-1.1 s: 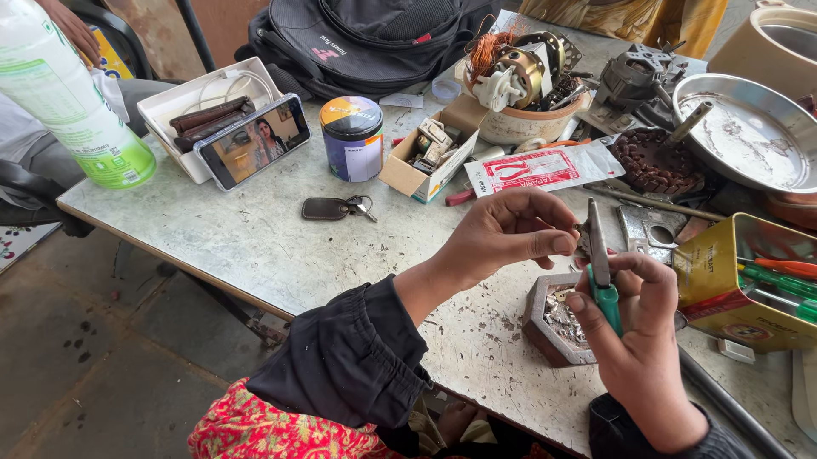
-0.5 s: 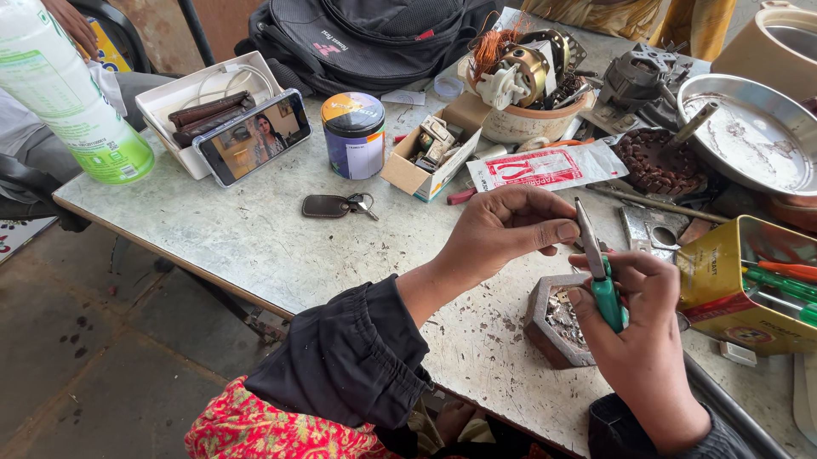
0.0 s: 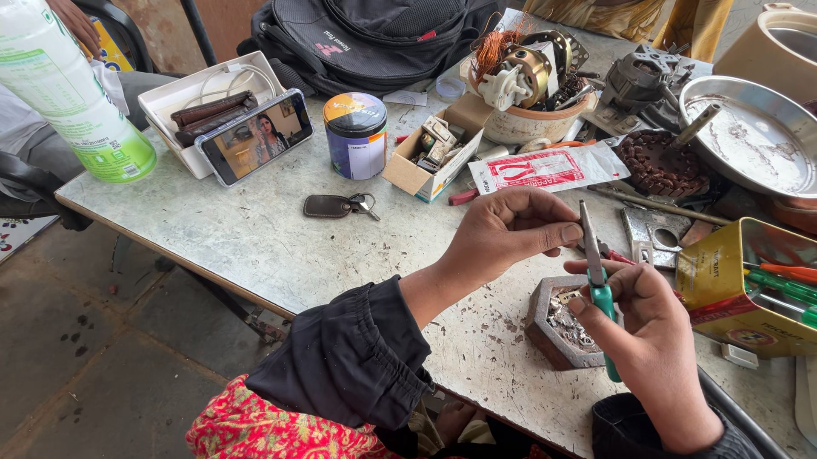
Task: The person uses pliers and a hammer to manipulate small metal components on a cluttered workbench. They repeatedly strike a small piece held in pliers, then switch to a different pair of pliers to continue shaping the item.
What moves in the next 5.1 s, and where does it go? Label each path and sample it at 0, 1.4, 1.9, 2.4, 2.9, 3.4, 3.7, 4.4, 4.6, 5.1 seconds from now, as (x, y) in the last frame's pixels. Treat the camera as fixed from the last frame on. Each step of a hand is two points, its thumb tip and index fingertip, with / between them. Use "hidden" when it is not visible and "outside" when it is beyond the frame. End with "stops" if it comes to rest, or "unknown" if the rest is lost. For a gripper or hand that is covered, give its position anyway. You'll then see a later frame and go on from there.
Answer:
green-handled needle-nose pliers: (599, 283) (590, 262) (602, 266) (599, 263) (593, 269) (586, 274) (593, 262) (584, 264) stops
small metal component: (582, 238) (567, 218) (568, 224) (570, 232) hidden hidden hidden hidden hidden (551, 192)
left hand: (566, 233)/(572, 216) (551, 216)/(555, 204) (553, 224)/(556, 210) (559, 225)/(566, 205) (552, 217)/(582, 202) (552, 217)/(579, 202) (549, 212)/(562, 191) (549, 214)/(561, 199) (548, 213)/(563, 198) (535, 198)/(536, 185)
right hand: (580, 305)/(601, 295) (578, 311)/(576, 275) (585, 290)/(587, 282) (594, 288)/(605, 272) (602, 297)/(595, 257) (616, 291)/(585, 263) (577, 301)/(614, 266) (578, 297)/(580, 283) (585, 305)/(580, 271) (601, 303)/(581, 265)

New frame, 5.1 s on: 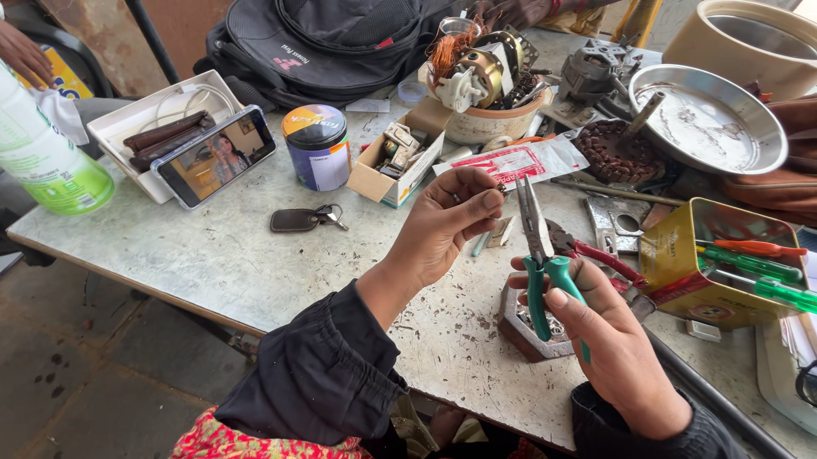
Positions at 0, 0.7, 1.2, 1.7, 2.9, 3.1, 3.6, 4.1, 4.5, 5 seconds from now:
green-handled needle-nose pliers: (544, 260) (540, 267) (534, 272) (535, 273) (571, 241) (566, 250) (562, 247) (563, 243) (550, 252) (556, 258)
small metal component: (503, 190) (495, 184) (492, 183) (490, 187) (513, 220) (518, 233) (530, 225) (520, 212) (520, 214) (512, 215)
left hand: (487, 198)/(488, 184) (477, 189)/(490, 169) (475, 186)/(489, 173) (472, 182)/(485, 173) (500, 206)/(511, 200) (510, 220)/(517, 217) (519, 237)/(527, 213) (509, 215)/(512, 203) (504, 215)/(510, 204) (498, 214)/(504, 201)
right hand: (560, 294)/(540, 259) (553, 301)/(527, 276) (555, 301)/(522, 280) (555, 301)/(520, 279) (564, 279)/(572, 263) (556, 283)/(561, 263) (560, 281)/(554, 244) (554, 283)/(560, 256) (530, 304)/(552, 273) (539, 295)/(558, 271)

